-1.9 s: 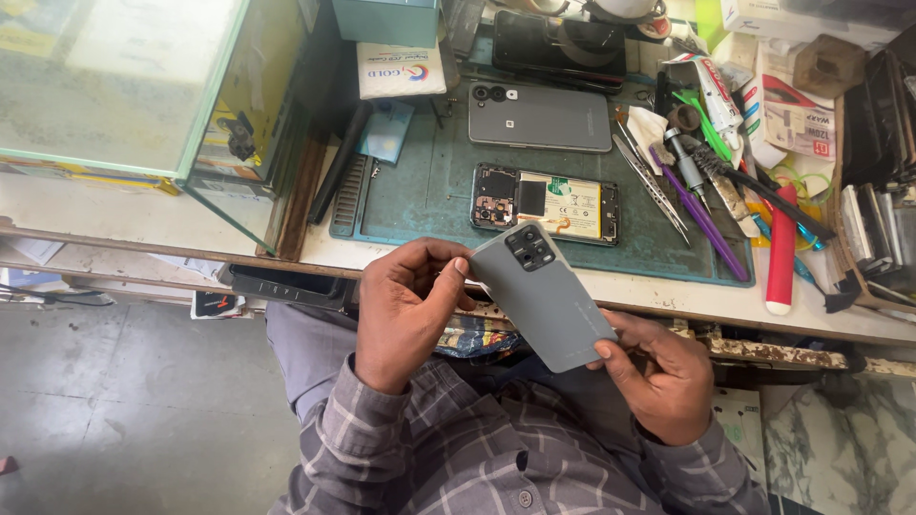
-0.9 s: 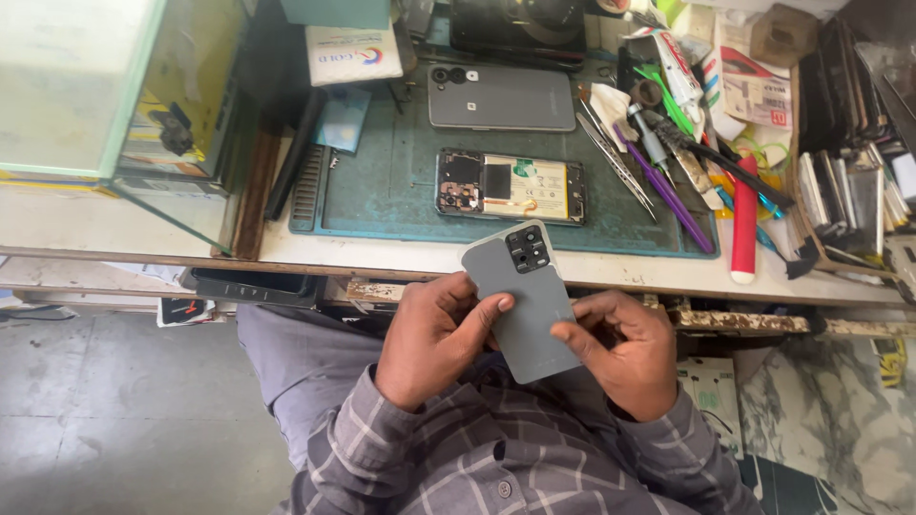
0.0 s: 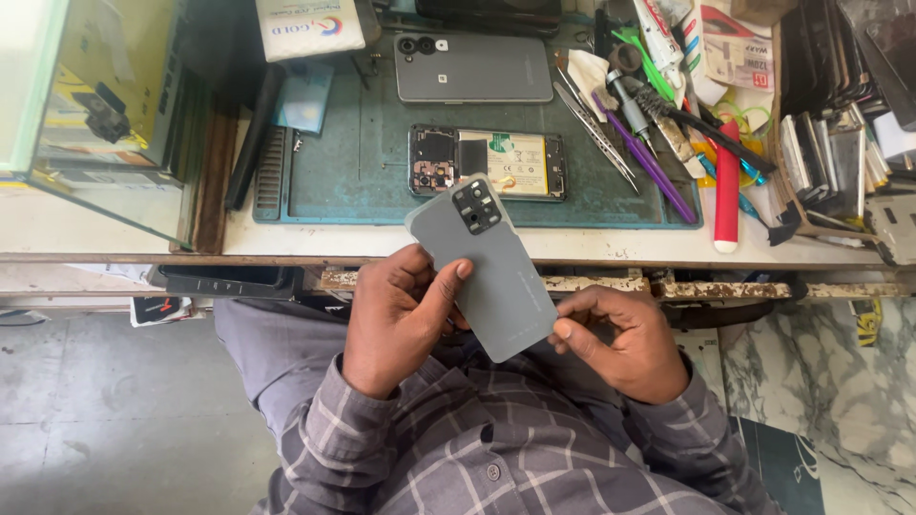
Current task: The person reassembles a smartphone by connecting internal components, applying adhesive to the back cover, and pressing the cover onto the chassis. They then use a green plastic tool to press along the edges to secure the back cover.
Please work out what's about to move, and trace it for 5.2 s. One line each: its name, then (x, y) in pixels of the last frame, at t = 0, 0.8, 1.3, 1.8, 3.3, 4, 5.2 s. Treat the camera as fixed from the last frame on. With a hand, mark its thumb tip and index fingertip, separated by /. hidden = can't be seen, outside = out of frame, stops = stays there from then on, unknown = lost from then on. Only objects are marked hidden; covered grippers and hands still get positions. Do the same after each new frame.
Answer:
phone back cover, pastel blue with gray inner side: (482, 267) (519, 311) (533, 302) (526, 309) (513, 298) (514, 303) (521, 311)
left hand: (464, 266)/(472, 266) (506, 309)/(500, 303) (520, 322)/(509, 317) (512, 314)/(502, 312) (501, 292)/(492, 305) (490, 282)/(478, 308) (504, 299)/(477, 315)
right hand: (564, 326)/(558, 318) (565, 271)/(558, 267) (568, 275)/(570, 273) (570, 275)/(571, 279) (552, 306)/(545, 296) (557, 293)/(572, 250) (587, 272)/(585, 279)

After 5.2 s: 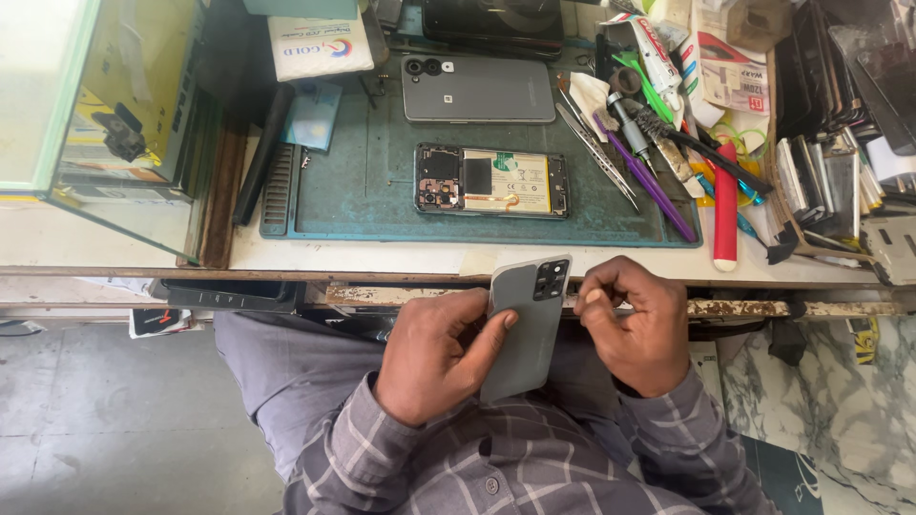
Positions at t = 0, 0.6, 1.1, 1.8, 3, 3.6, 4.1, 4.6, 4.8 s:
phone back cover, pastel blue with gray inner side: (525, 328) (531, 335) (518, 328) (522, 325) (503, 175) (486, 174) stops
left hand: (509, 316)/(482, 331) (520, 324)/(493, 332) (489, 290)/(487, 293) (476, 297)/(483, 295) (373, 158)/(377, 142) (375, 177)/(396, 155) (380, 179)/(396, 162) (382, 180)/(396, 160) (394, 183)/(396, 157)
right hand: (589, 289)/(587, 296) (575, 295)/(583, 300) (566, 305)/(562, 309) (560, 316)/(566, 332) (515, 222)/(511, 158) (508, 226)/(498, 163) stops

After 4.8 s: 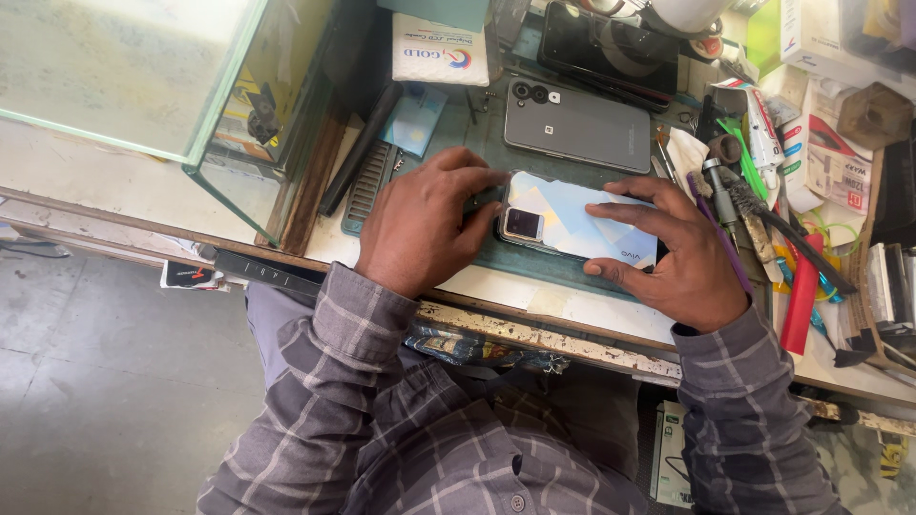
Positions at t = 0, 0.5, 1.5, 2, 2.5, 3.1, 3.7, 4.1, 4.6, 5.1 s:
left hand: (493, 207)/(499, 182) (496, 212)/(505, 149) (517, 279)/(501, 141) (503, 251)/(506, 172) (504, 239)/(510, 173) (507, 234)/(511, 170) stops
right hand: (586, 277)/(591, 212) (588, 280)/(592, 214) (582, 283)/(602, 190) (582, 287)/(606, 191) (581, 285)/(604, 192) (626, 287)/(649, 196) (648, 266)/(651, 212) (639, 270)/(645, 216) (631, 277)/(641, 206) (626, 280)/(640, 208)

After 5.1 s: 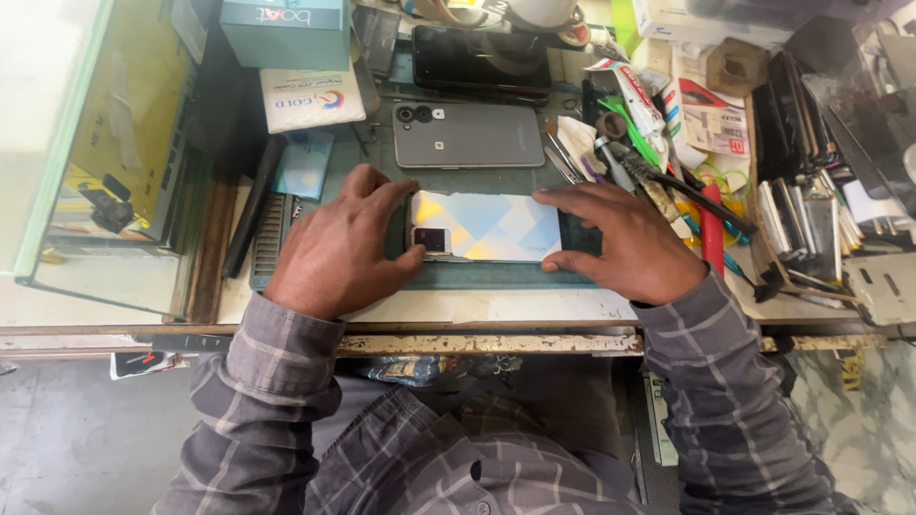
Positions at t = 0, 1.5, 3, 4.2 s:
left hand: (419, 254)/(406, 184) (394, 210)/(418, 171) (516, 309)/(426, 204) (531, 301)/(433, 204)
right hand: (545, 269)/(540, 196) (544, 269)/(535, 205) (543, 269)/(536, 206) (551, 272)/(553, 217)

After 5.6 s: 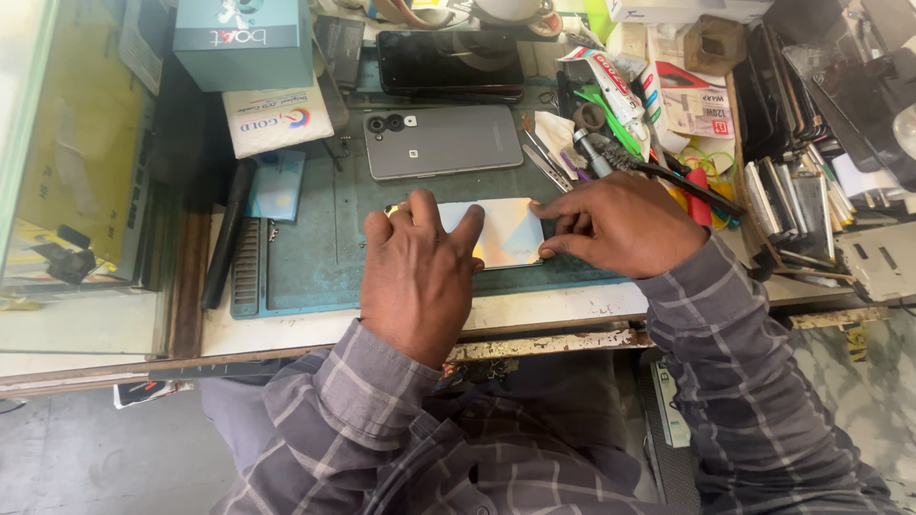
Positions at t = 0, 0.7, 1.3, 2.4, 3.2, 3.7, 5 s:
left hand: (470, 263)/(460, 225) (470, 260)/(464, 217) (474, 259)/(465, 221) (475, 261)/(469, 211) (390, 243)/(410, 181) (395, 242)/(417, 193) (403, 252)/(394, 219)
right hand: (546, 251)/(540, 214) (546, 248)/(538, 214) (544, 249)/(537, 214) (542, 240)/(539, 211) (534, 247)/(531, 211) (534, 250)/(528, 212) (533, 266)/(550, 203)

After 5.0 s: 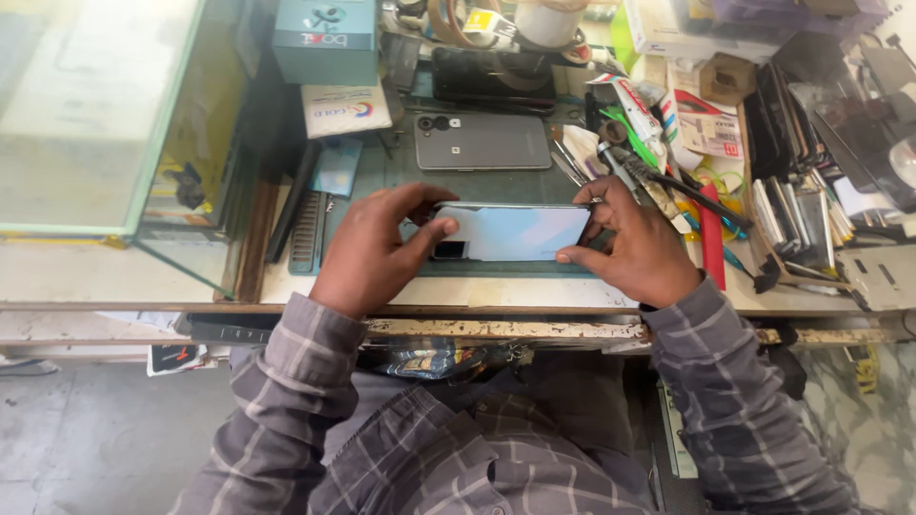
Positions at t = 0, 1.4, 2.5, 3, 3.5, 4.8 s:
left hand: (451, 226)/(445, 199) (459, 229)/(462, 207) (470, 244)/(463, 229) (471, 240)/(463, 227) (465, 233)/(468, 213) (459, 228)/(458, 222)
right hand: (560, 257)/(579, 203) (574, 235)/(566, 215) (508, 236)/(517, 216) stops

